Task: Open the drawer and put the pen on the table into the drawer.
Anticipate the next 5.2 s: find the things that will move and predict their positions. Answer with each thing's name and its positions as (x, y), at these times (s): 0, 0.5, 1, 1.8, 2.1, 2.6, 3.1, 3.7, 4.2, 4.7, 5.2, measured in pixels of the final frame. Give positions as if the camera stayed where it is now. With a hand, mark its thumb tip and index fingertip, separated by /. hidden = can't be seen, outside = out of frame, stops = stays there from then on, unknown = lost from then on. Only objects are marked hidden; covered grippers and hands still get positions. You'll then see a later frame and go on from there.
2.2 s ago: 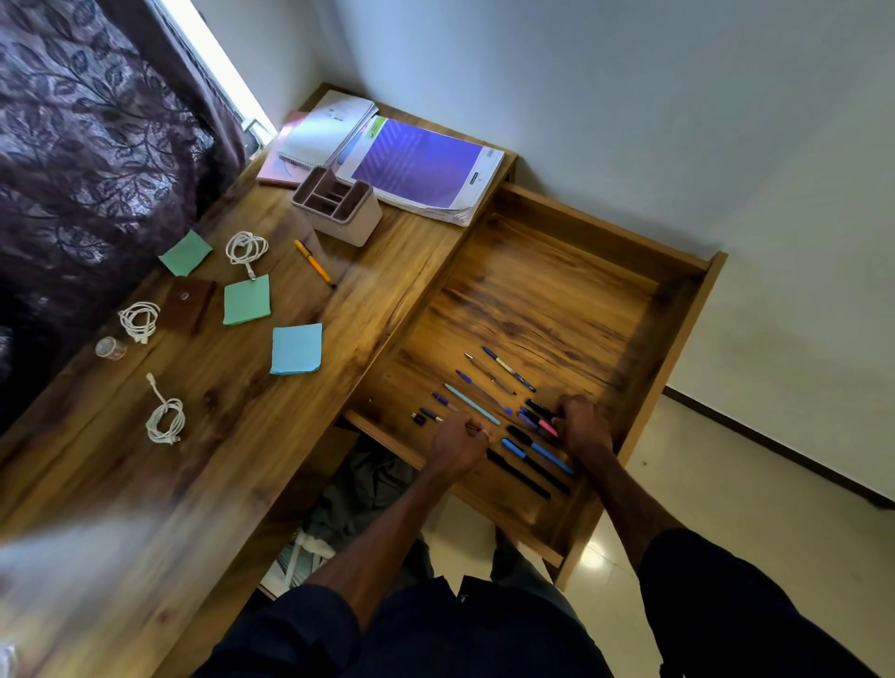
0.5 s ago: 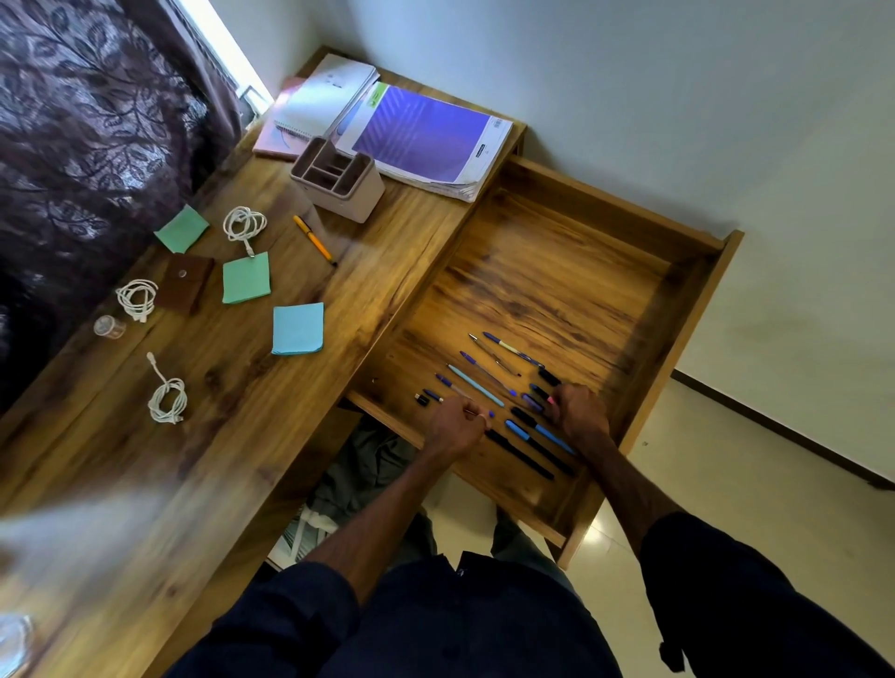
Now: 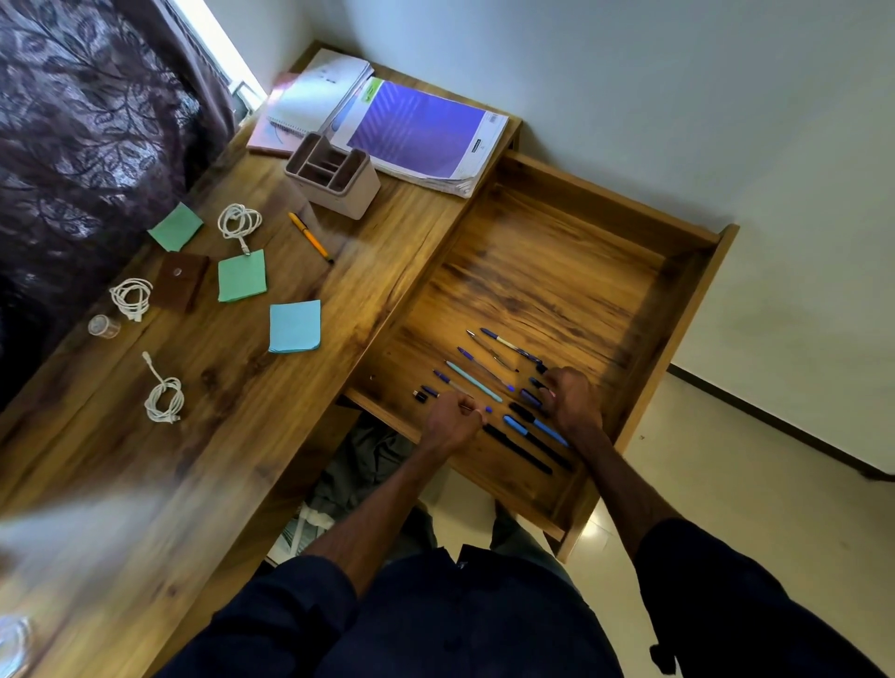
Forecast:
orange pen: (310, 238) (310, 238) (306, 240) (253, 328) (314, 327) (527, 341) (516, 332) (515, 333) (523, 337) stops
left hand: (483, 414)/(482, 415) (386, 347)/(388, 344) (254, 345)/(255, 340) (205, 303)/(218, 315) (287, 312)/(295, 322) (432, 355)/(435, 354) (430, 367)/(432, 363) (417, 380)/(419, 375) (376, 375)/(381, 374) (244, 388)/(251, 384) (240, 391)/(248, 387)
right hand: (543, 390)/(546, 381) (414, 336)/(416, 328) (305, 264)/(319, 273) (271, 348)/(261, 338) (312, 348)/(305, 337) (525, 358)/(525, 350) (523, 344)/(517, 342) (525, 345)/(523, 340) (439, 357)/(440, 346) (278, 376)/(277, 362) (266, 381)/(269, 366)

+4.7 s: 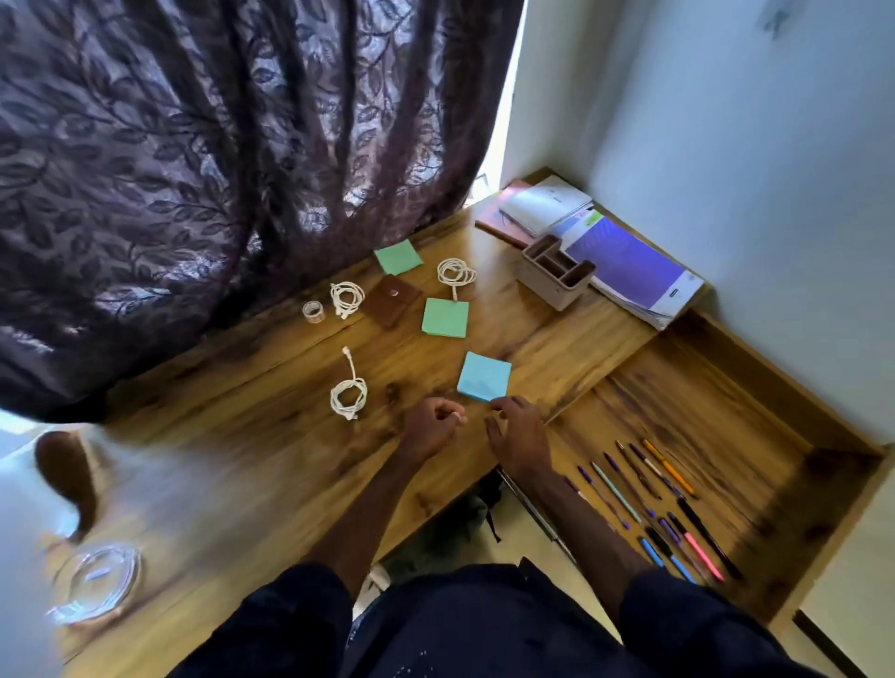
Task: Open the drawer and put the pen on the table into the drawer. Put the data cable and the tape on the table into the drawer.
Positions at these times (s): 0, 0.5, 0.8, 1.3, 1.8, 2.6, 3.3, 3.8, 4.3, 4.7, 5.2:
coiled white cable with long loose end: (348, 397) (348, 397) (348, 397) (348, 397) (348, 397) (348, 397) (383, 350) (466, 336) (646, 408) (638, 401) (651, 399)
round coiled white cable: (454, 273) (454, 273) (454, 273) (454, 273) (454, 273) (454, 273) (452, 276) (510, 280) (693, 386) (701, 391) (693, 356)
left hand: (456, 418)/(464, 418) (448, 419)/(454, 419) (477, 415)/(474, 414) (502, 420)/(508, 427) (494, 407)/(493, 429) (339, 394)/(316, 388) (376, 344)/(370, 351) (460, 327)/(452, 335) (638, 405)/(631, 406) (630, 405)/(621, 404) (647, 407)/(640, 411)
right hand: (490, 420)/(490, 408) (477, 420)/(480, 408) (496, 424)/(500, 407) (530, 427)/(530, 412) (521, 425)/(519, 412) (428, 341)/(422, 340) (447, 276)/(470, 278) (516, 283)/(519, 283) (702, 389)/(700, 402) (710, 393)/(705, 402) (703, 353)/(696, 360)

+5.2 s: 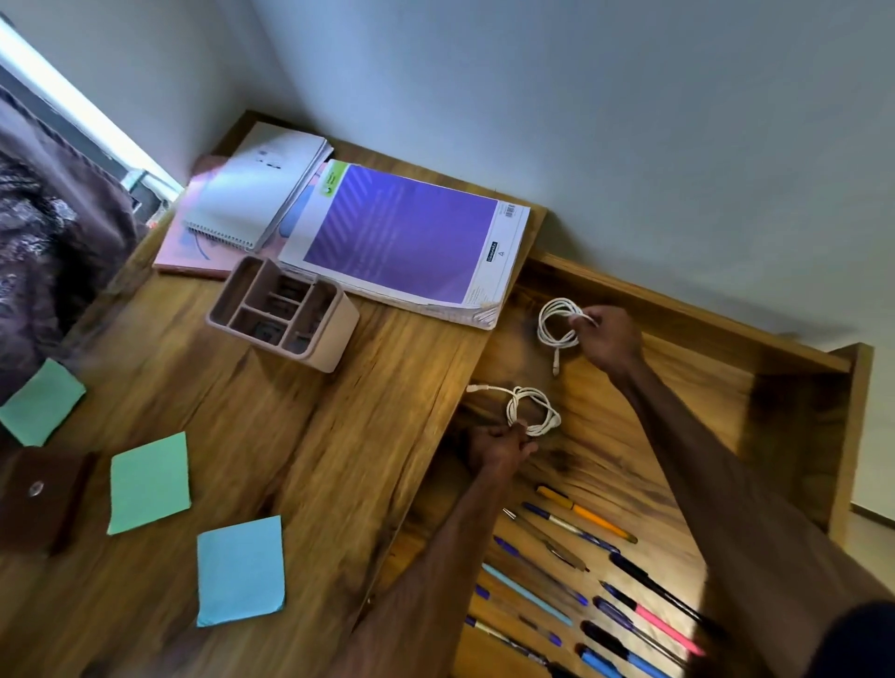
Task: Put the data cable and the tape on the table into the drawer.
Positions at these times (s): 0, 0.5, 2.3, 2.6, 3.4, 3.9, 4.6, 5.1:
tightly coiled white cable: hidden hidden outside outside (257, 503) (577, 459) (583, 449) (586, 448)
left hand: (530, 428)/(524, 435) (542, 414)/(527, 442) outside outside (223, 611)/(223, 552) (494, 558)/(493, 528) (495, 523)/(485, 518) (478, 523)/(474, 526)
right hand: (573, 314)/(568, 325) (568, 326)/(573, 330) (75, 607)/(72, 601) (88, 612)/(81, 609) (247, 550)/(250, 558) (598, 497)/(594, 487) (621, 458)/(607, 445) (612, 464)/(608, 443)

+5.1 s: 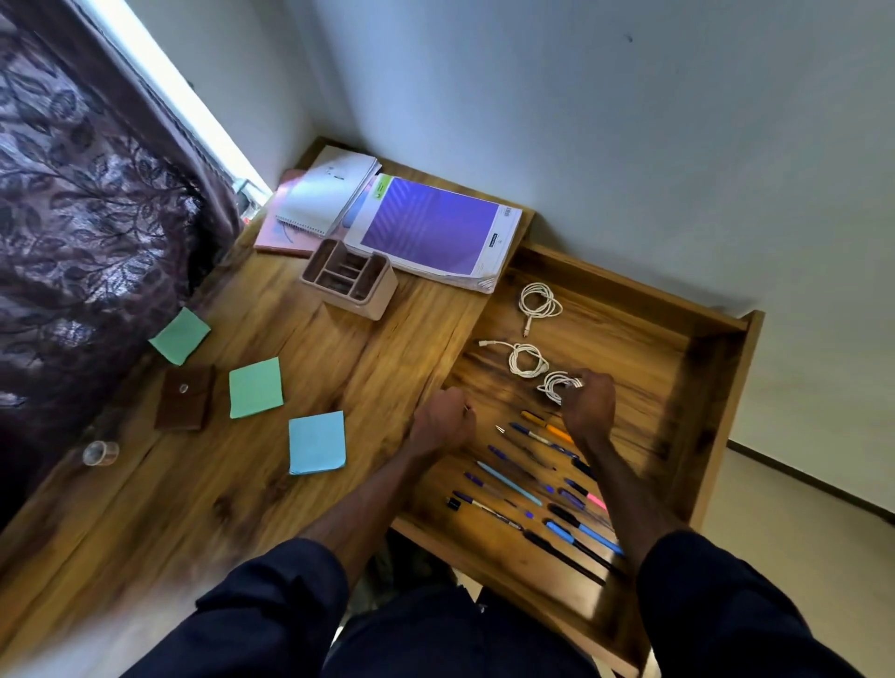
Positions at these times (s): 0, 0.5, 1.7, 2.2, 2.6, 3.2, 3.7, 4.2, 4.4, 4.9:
small clear tape roll: (99, 453) (99, 453) (99, 453) (99, 453) (99, 453) (99, 453) (118, 462) (171, 441) (204, 420) (427, 398)
brown leather wallet: (185, 397) (185, 397) (185, 397) (185, 397) (185, 397) (180, 412) (165, 446) (198, 448) (247, 412) (460, 372)
left hand: (474, 411)/(472, 416) (369, 408)/(371, 410) (249, 476)/(253, 470) (200, 495)/(203, 493) (153, 511)/(157, 509) (105, 477)/(64, 474) (120, 462)/(110, 466) (148, 455)/(175, 446) (190, 433)/(214, 426) (421, 417)/(423, 398)
right hand: (572, 388)/(571, 375) (422, 389)/(417, 384) (290, 469)/(292, 457) (247, 461)/(242, 449) (185, 457)/(193, 438) (165, 451)/(175, 391) (138, 493)/(163, 417) (183, 502)/(190, 408) (240, 467)/(267, 407) (454, 391)/(461, 379)

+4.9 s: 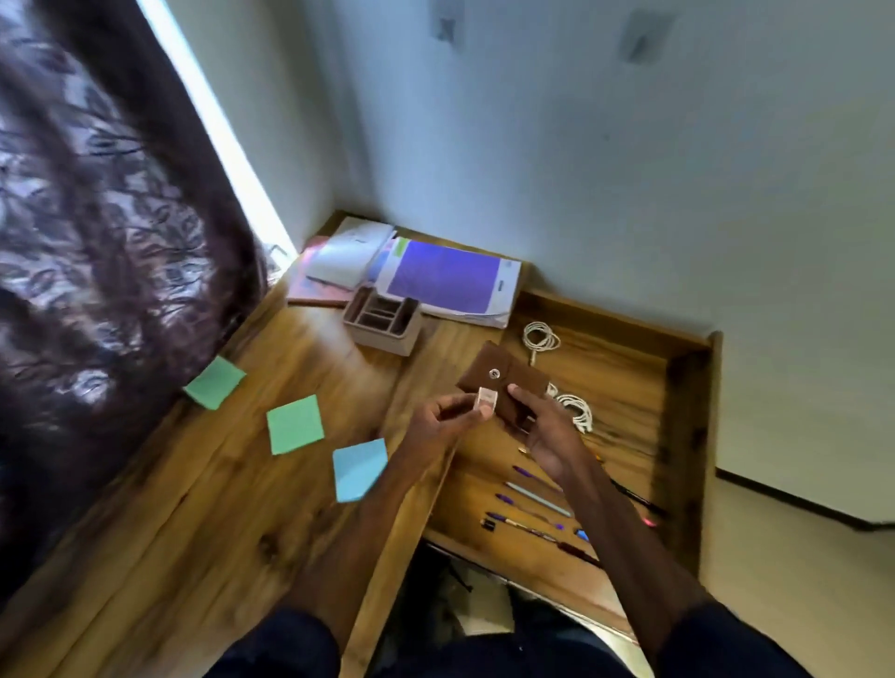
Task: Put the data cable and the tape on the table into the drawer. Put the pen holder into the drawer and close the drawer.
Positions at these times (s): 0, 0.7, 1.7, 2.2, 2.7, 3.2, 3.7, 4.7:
small clear tape roll: (485, 401) (561, 387) (581, 376) (595, 382) (584, 378) stops
brown leather wallet: (505, 382) (605, 362) (589, 350) stops
left hand: (486, 413)/(480, 402) (575, 399)/(563, 385) (595, 382)/(580, 372) (601, 390)/(588, 372) (552, 392)/(552, 382) (515, 384)/(517, 377) (392, 420)/(392, 411) (330, 408)/(327, 401)
right hand: (508, 393)/(509, 386) (611, 369)/(614, 369) (611, 364)/(613, 366) (590, 388)/(596, 380) (577, 384)/(582, 380) (570, 378)/(571, 375) (431, 406)/(432, 404) (390, 355)/(396, 325)

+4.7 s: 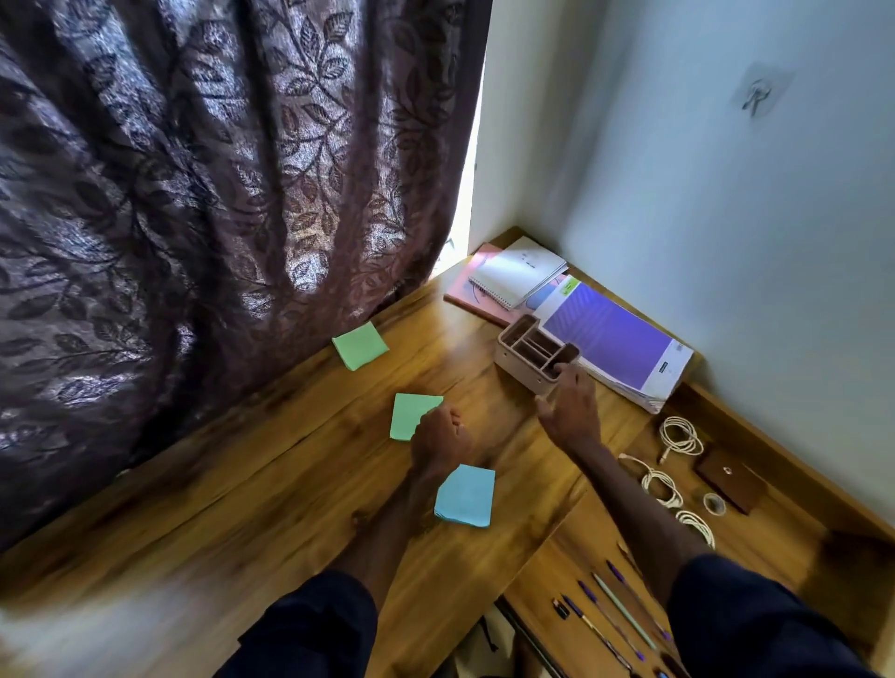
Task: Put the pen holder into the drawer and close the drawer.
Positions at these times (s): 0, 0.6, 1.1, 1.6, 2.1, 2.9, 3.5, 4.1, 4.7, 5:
beige compartment pen holder: (536, 355) (519, 392) (589, 450) (718, 496) (833, 551) (864, 566) (868, 569) (854, 561) (859, 571) (859, 571)
left hand: (461, 425)/(461, 416) (512, 406)/(482, 408) (579, 459)/(566, 444) (730, 539)/(694, 520) (817, 556)/(760, 518) (875, 619)/(829, 617) (794, 575)/(765, 566) (764, 579)/(769, 576) (777, 614)/(786, 613) (768, 641)/(774, 641)
right hand: (537, 399)/(554, 372) (525, 441)/(520, 426) (618, 491)/(641, 478) (753, 555)/(718, 547) outside/(862, 579) (873, 624)/(834, 607) (859, 584)/(838, 592) (828, 586)/(817, 579) (801, 614)/(783, 605) (790, 621)/(776, 613)

